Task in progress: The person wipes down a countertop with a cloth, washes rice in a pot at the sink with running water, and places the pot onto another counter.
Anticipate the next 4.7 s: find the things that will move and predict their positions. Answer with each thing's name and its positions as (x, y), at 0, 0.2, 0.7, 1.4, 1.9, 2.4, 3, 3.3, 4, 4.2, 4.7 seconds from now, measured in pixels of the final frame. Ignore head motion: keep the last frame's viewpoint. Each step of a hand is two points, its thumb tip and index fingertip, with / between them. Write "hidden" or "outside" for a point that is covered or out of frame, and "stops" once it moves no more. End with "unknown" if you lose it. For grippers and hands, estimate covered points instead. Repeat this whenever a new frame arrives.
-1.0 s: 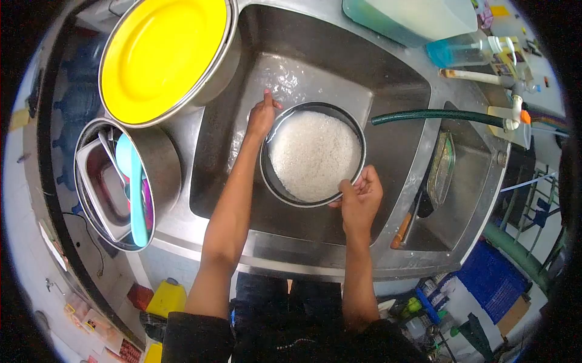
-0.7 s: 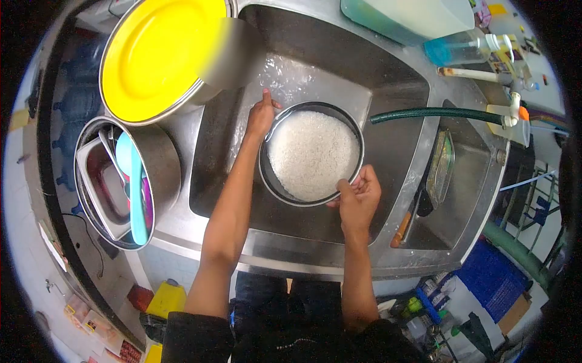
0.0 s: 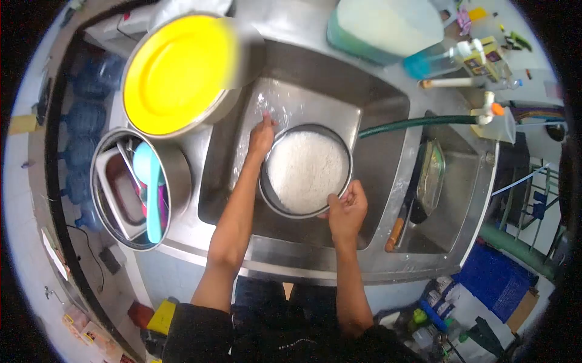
metal pot of white rice: (306, 172) (314, 181) (344, 264) (152, 320) (86, 306) (60, 299) (43, 274) (44, 260) stops
left hand: (264, 112)/(275, 126) (270, 121)/(273, 122) (305, 257)/(288, 232) (122, 326)/(117, 317) (84, 321)/(85, 317) (67, 318)/(69, 315) (48, 290)/(49, 288) (46, 276)/(49, 275) (81, 298)/(82, 296) (93, 285)/(95, 283) (69, 250)/(72, 244)
right hand: (334, 196)/(341, 196) (352, 213)/(359, 203) (391, 288)/(402, 286) (171, 330)/(168, 333) (72, 291)/(68, 292) (45, 285)/(43, 282) (33, 261)/(31, 259) (35, 247)/(34, 246) (51, 226)/(54, 224) (49, 209)/(53, 207) (56, 217)/(62, 216)

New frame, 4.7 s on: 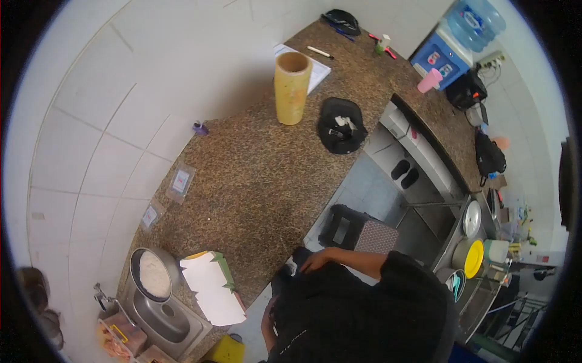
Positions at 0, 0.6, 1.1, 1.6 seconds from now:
left hand: (277, 303)/(278, 296) (300, 277)/(301, 270) (304, 294)/(309, 292) (308, 303)/(312, 302)
right hand: (305, 272)/(300, 269) (325, 283)/(323, 282) (330, 311)/(327, 307) (332, 319)/(332, 316)

